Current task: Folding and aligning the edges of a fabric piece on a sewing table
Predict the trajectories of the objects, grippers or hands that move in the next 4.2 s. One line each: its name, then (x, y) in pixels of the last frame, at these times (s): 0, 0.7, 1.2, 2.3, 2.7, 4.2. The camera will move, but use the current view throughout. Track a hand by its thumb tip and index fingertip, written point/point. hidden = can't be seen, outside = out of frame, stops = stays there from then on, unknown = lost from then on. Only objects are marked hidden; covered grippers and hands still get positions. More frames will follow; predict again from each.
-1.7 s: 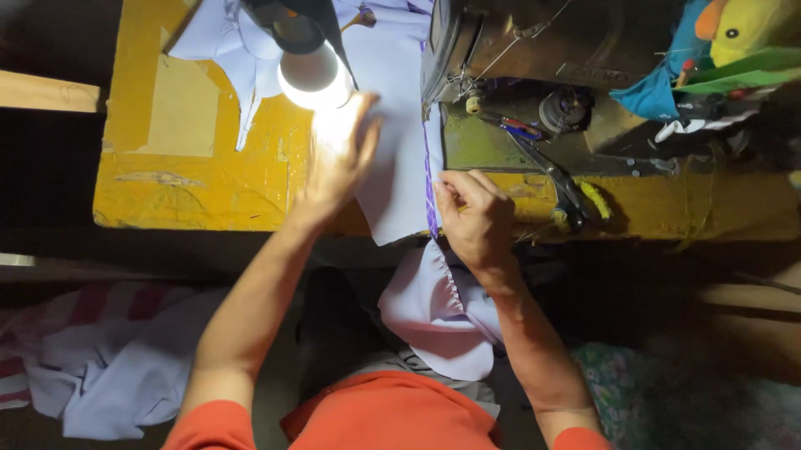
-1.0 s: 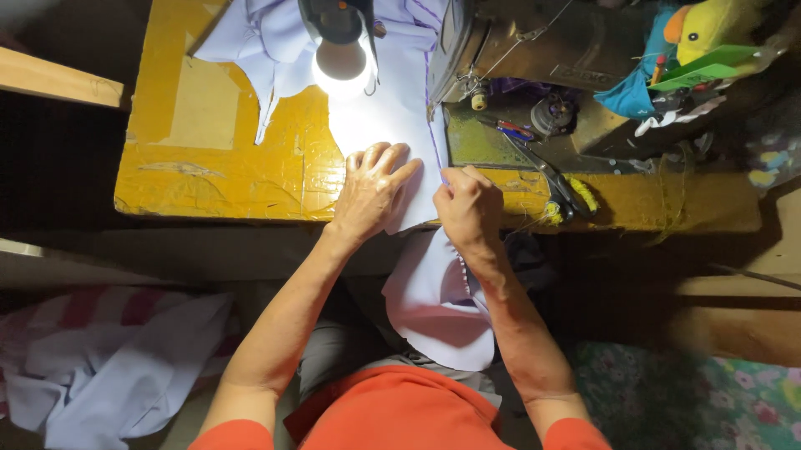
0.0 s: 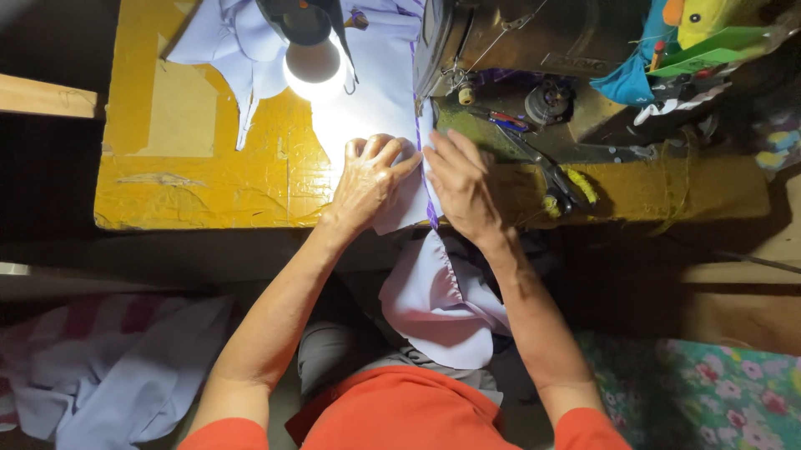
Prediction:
lavender fabric panel with purple trim: (382, 122) (381, 119) (394, 136) (391, 136) (391, 128) (384, 125)
lavender fabric piece with purple trim: (432, 306) (432, 306) (432, 306) (432, 306) (432, 306) (450, 277)
black scissors with yellow-wrapped handles: (557, 179) (557, 179) (557, 179) (557, 179) (557, 179) (516, 158)
left hand: (400, 172)/(419, 160) (399, 172)/(423, 156) (398, 145)/(412, 138) (411, 58)/(419, 55) (412, 45)/(420, 43) (452, 256)/(456, 254)
right hand: (427, 164)/(422, 150) (436, 176)/(427, 155) (432, 176)/(423, 155) (430, 153)/(420, 135) (428, 137)/(420, 120) (433, 184)/(452, 181)

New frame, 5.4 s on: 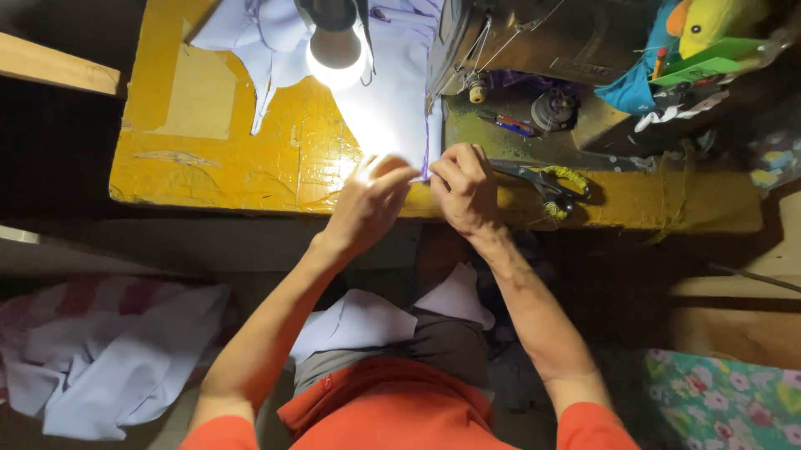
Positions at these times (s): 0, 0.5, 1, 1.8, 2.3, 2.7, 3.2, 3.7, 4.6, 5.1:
lavender fabric panel with purple trim: (390, 112) (398, 102) (395, 100) (393, 99) (395, 101) (396, 102) (405, 131) (401, 132) (399, 84) (396, 85)
left hand: (409, 181)/(417, 178) (433, 154)/(430, 162) (434, 154)/(433, 157) (414, 149)/(424, 150) (414, 151)/(422, 152) (412, 150)/(425, 151) (406, 85)/(427, 76) (425, 87)/(432, 72) (404, 148)/(424, 144) (412, 148)/(428, 144)
right hand: (437, 172)/(436, 173) (444, 166)/(445, 164) (444, 161)/(440, 156) (430, 172)/(431, 177) (439, 157)/(427, 144) (453, 166)/(432, 149) (446, 167)/(433, 151) (447, 149)/(433, 138) (458, 139)/(437, 140) (457, 149)/(438, 152)

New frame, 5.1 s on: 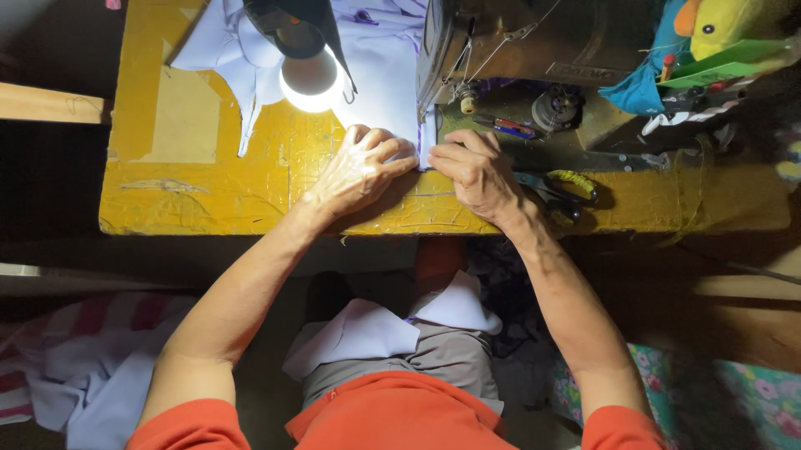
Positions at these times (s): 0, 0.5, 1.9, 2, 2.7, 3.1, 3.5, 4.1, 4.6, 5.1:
lavender fabric panel with purple trim: (383, 98) (384, 98) (404, 120) (403, 132) (398, 123) (396, 111) (401, 93) (388, 78) stops
left hand: (400, 167)/(417, 161) (400, 166)/(415, 163) (400, 106)/(413, 98) (416, 108)/(422, 102) (415, 89)/(424, 77) (417, 78)/(422, 70) (405, 70)/(407, 54) (390, 133)/(412, 128) (389, 135)/(414, 129) (391, 128)/(411, 126)
right hand: (451, 162)/(430, 166) (455, 161)/(432, 167) (452, 175)/(432, 173) (451, 175)/(433, 170) (446, 150)/(428, 147) (449, 135)/(426, 132) (447, 126)/(426, 125) (465, 123)/(434, 121) (458, 130)/(430, 135) (459, 136)/(431, 133)

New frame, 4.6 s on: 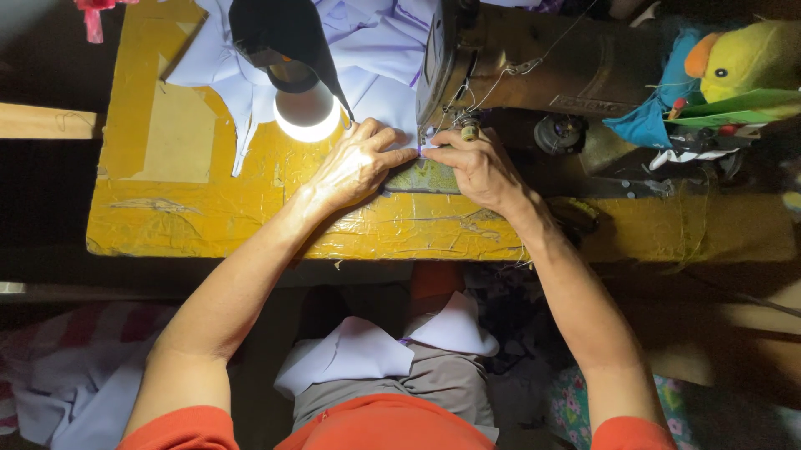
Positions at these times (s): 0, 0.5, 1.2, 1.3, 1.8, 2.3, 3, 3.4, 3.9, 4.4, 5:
lavender fabric panel with purple trim: (386, 103) (386, 100) (391, 104) (385, 128) stops
lavender fabric piece with purple trim: (347, 355) (347, 355) (347, 355) (347, 355) (366, 357) (336, 387) (348, 395) (326, 411) (333, 389) (341, 397) (335, 381)
lavender fabric piece with purple trim: (451, 329) (451, 329) (451, 329) (451, 329) (451, 329) (455, 319) (443, 360) (423, 367) (427, 344) (433, 343) (471, 354)
black scissors with yellow-wrapped handles: (569, 215) (569, 215) (569, 215) (569, 215) (569, 215) (569, 215) (569, 215) (495, 307) (429, 389) (410, 386) (515, 229)
left hand: (386, 160)/(412, 155) (388, 154)/(408, 152) (379, 148)/(396, 127) (357, 166)/(369, 135) (330, 366)/(336, 354) outside/(340, 438) (385, 364)/(391, 354) (340, 347)/(316, 368) (342, 357)/(344, 361) (348, 369)/(351, 375) (341, 370)/(340, 353)
right hand: (457, 156)/(428, 160) (458, 161)/(429, 158) (500, 232)/(487, 214) (524, 270)/(515, 255) (483, 362)/(478, 354) (420, 346)/(422, 340) (454, 302)/(456, 294) (500, 210)/(502, 210) (397, 389)/(402, 383) (363, 370)/(375, 370) (462, 241)/(449, 229)

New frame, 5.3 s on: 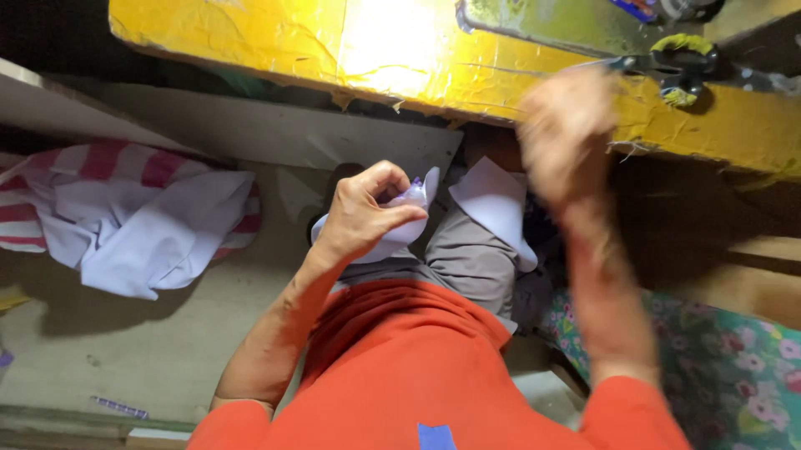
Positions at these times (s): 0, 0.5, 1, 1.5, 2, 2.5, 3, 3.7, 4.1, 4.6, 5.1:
lavender fabric piece with purple trim: (394, 228) (461, 202) (489, 191) (489, 164) (483, 160) (483, 146) (496, 139) (493, 169) (441, 203) (438, 212) (436, 212)
black scissors with yellow-wrapped handles: (657, 65) (657, 65) (657, 65) (657, 65) (657, 65) (708, 52) (704, 59) (704, 59) (704, 59) (704, 59) (712, 54)
left hand: (426, 212)/(402, 200) (409, 196)/(414, 195) (355, 174)/(359, 175) (360, 126)/(362, 136) (414, 76)/(414, 76) (415, 54)/(418, 51) (466, 48)/outside (443, 111)/(448, 78) (431, 159)/(442, 136) (432, 172)/(446, 151) (439, 186)/(448, 164)
right hand: (537, 95)/(527, 114) (548, 158)/(545, 170) (634, 151)/(626, 172) (635, 154)/(624, 169) (672, 118)/(681, 112) (673, 78)/(681, 73) (649, 167)/(661, 144) (636, 165)/(655, 112) (663, 145)/(665, 109) (634, 160)/(666, 98) (678, 88)/(671, 66)

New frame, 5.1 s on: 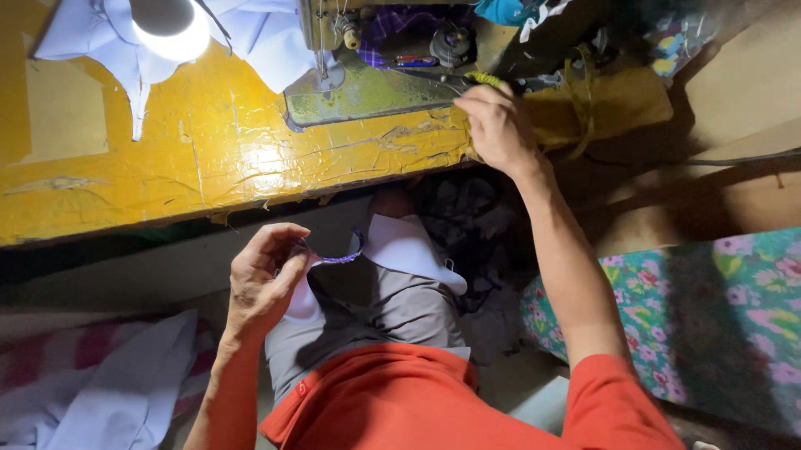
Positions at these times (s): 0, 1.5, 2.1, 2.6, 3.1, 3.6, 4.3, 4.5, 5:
lavender fabric piece with purple trim: (307, 278) (285, 254) (291, 223) (295, 220) (299, 198) (289, 186) (286, 184) (289, 182) (318, 164)
black scissors with yellow-wrapped handles: (469, 85) (450, 84) (467, 95) stops
left hand: (309, 255)/(306, 236) (300, 220)/(301, 204) (304, 188)/(289, 180) (307, 170)/(295, 174) (298, 155)/(296, 151) (272, 129)/(276, 129) (280, 127)/(280, 135) (275, 126)/(278, 120) (320, 92)/(323, 77)
right hand: (469, 112)/(455, 100) (422, 118)/(422, 96) (306, 189)/(309, 194) (323, 177)/(322, 178) (328, 173)/(329, 172) (343, 170)/(341, 171) (338, 171)/(336, 171) (342, 174)/(337, 165) (374, 154)/(357, 141)

